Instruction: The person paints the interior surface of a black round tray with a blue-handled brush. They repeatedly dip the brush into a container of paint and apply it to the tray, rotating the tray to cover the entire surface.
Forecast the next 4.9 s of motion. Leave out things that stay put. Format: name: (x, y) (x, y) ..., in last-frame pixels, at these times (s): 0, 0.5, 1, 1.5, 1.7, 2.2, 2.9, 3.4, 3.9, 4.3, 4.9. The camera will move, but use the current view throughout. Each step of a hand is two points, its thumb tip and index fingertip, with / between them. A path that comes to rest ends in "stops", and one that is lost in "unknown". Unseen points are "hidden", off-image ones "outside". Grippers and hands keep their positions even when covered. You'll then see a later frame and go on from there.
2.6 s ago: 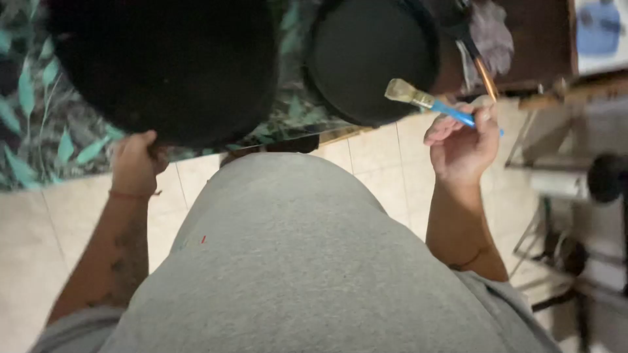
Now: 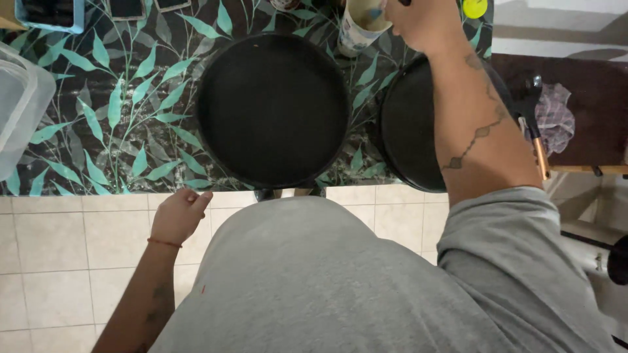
blue-handled brush: (377, 13) (398, 7) (262, 127) (273, 91) (228, 169) (211, 130) (221, 105) (286, 78) (286, 114) (296, 118) (296, 155)
black round tray: (273, 111) (273, 111) (271, 115) (281, 114) (282, 109) (284, 107) (284, 109) (282, 109) (286, 102) (287, 106) (293, 107)
left hand: (209, 194)/(197, 207) (209, 180)/(203, 194) (211, 175)/(211, 182) (220, 176)/(218, 181) (221, 174)/(219, 178) (222, 176)/(221, 181) (227, 175)/(225, 181) (227, 175)/(224, 181) (228, 168)/(224, 175) (227, 167)/(224, 180) (228, 165)/(225, 175)
right hand: (392, 3)/(386, 7) (401, 2)/(397, 11) (264, 136)/(272, 137) (259, 99)/(264, 99) (229, 163)/(231, 158) (208, 125)/(215, 124) (221, 104)/(221, 99) (273, 81)/(277, 79) (282, 116)/(285, 111) (286, 120)/(291, 117) (290, 150)/(297, 149)

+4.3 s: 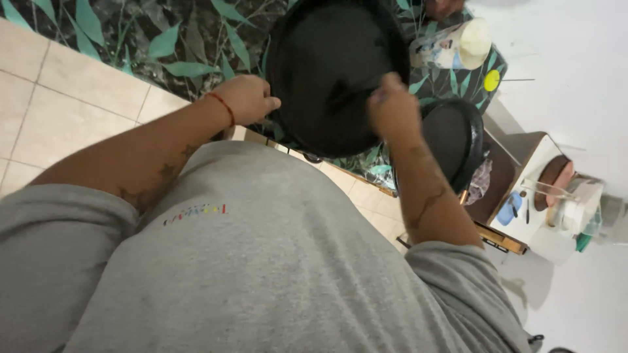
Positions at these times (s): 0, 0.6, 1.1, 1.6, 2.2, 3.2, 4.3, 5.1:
blue-handled brush: (376, 95) (351, 126) (359, 116) (387, 110) (324, 118) (394, 41) (344, 99) (473, 243)
black round tray: (338, 75) (342, 79) (340, 82) (335, 82) (332, 80) (336, 76) (332, 78) outside
left hand: (275, 102)/(257, 111) (277, 100)/(261, 106) (279, 102)/(264, 103) (277, 101)/(261, 104) (276, 100)/(258, 105) (275, 101)/(257, 105) (281, 91)/(256, 105) (260, 74)/(254, 105)
right hand: (366, 92)/(371, 91) (350, 120)/(354, 121) (366, 116)/(369, 117) (378, 107)/(384, 108) (326, 114)/(330, 115) (396, 36)/(400, 39) (350, 102)/(351, 105) (498, 267)/(482, 258)

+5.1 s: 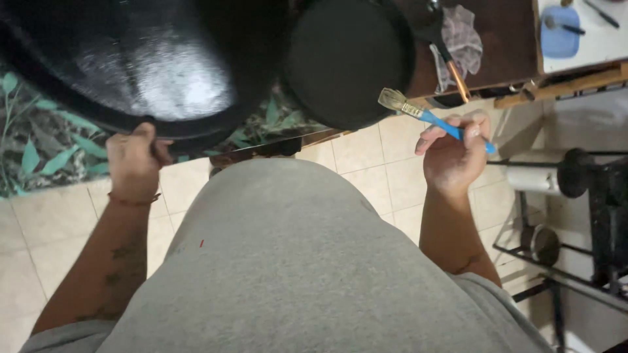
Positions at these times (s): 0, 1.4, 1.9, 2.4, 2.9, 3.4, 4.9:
blue-handled brush: (436, 121) outside hidden hidden outside hidden outside
black round tray: (137, 24) (417, 53) stops
black round tray: hidden (262, 30) (262, 30) (249, 40) (246, 36) (245, 38) (239, 54)
left hand: (147, 124)/(164, 148) (215, 129)/(206, 135) (215, 123)/(209, 130) (215, 110)/(207, 127) (217, 104)/(208, 118) stops
right hand: (474, 128)/(457, 128) outside unknown

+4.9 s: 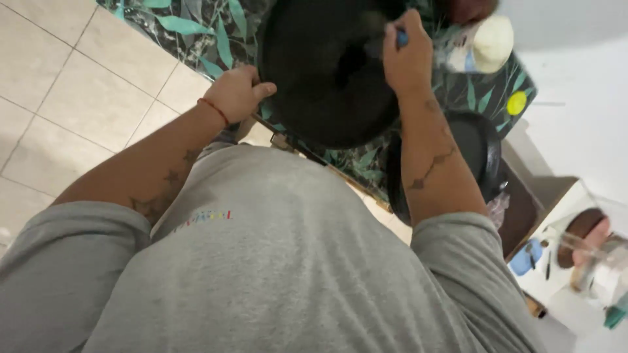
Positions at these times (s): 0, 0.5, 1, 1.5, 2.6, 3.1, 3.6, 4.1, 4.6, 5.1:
blue-handled brush: (392, 35) (346, 42) (298, 45) outside (334, 114) (364, 90) (389, 95) (402, 82) (358, 96) (331, 72)
black round tray: (334, 64) (338, 63) (339, 58) (338, 56) (340, 52) (341, 52) (340, 53) (344, 58) stops
left hand: (273, 87)/(255, 87) (277, 88)/(258, 87) (279, 87)/(260, 87) (277, 84)/(258, 89) (276, 73)/(254, 73) (276, 70)/(255, 70) (277, 69)/(255, 68) (279, 73)/(257, 67) (280, 74)/(258, 68) (278, 77)/(251, 76)
right hand: (376, 40)/(379, 48) (339, 23)/(348, 25) (305, 31)/(310, 32) outside (341, 108)/(350, 106) (363, 89)/(362, 92) (391, 83)/(397, 84) (399, 61)/(403, 65) (355, 87)/(361, 82) (330, 70)/(334, 72)

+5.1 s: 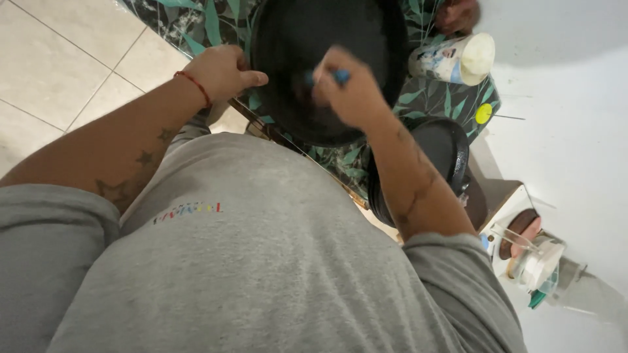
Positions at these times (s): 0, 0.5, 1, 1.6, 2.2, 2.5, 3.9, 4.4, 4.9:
blue-handled brush: (322, 77) (403, 25) (305, 65) (429, 173) (484, 278) (489, 279) hidden (550, 69) (341, 100)
black round tray: (329, 63) (331, 62) (329, 58) (306, 26) (407, 66) (409, 107) (440, 167) stops
black round tray: hidden hidden hidden hidden outside outside outside (360, 51) (359, 53)
left hand: (264, 79)/(236, 75) (266, 79)/(241, 77) (265, 78)/(241, 88) (246, 54)/(237, 71) (335, 74)/(314, 93) (380, 111)/(357, 121) (274, 72)/(257, 77) (280, 69)/(260, 76) (281, 71)/(263, 73)
right hand: (321, 75)/(324, 77) (402, 23)/(408, 26) (309, 65)/(310, 66) (446, 182)/(441, 182) (503, 304)/(488, 297) (511, 302)/(496, 294) unknown

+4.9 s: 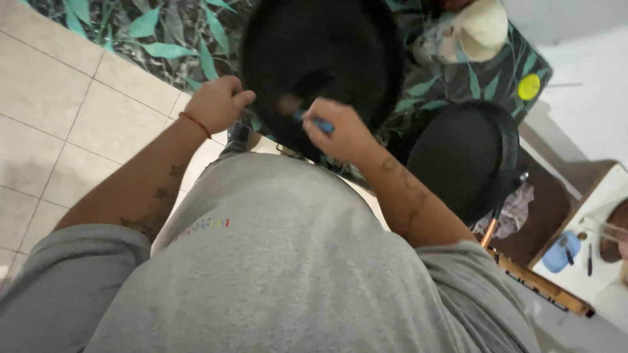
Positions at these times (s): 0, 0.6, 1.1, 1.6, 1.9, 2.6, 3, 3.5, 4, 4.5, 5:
blue-handled brush: (306, 116) (364, 43) (332, 49) (273, 58) (326, 64) (376, 63) (377, 80) (343, 128) (318, 123) (327, 104) (363, 63)
left hand: (252, 94)/(238, 98) (254, 95)/(244, 96) (256, 95)/(243, 97) (256, 95)/(245, 97) (258, 94)/(245, 97) (260, 89)/(247, 91) stops
right hand: (316, 111)/(318, 109) (359, 42)/(361, 44) (321, 36)/(329, 41) (275, 49)/(280, 47) (332, 56)/(336, 53) (374, 60)/(380, 62) (366, 82)/(369, 79) (346, 121)/(351, 116) (308, 129)/(317, 132) (329, 101)/(333, 103) (360, 60)/(364, 63)

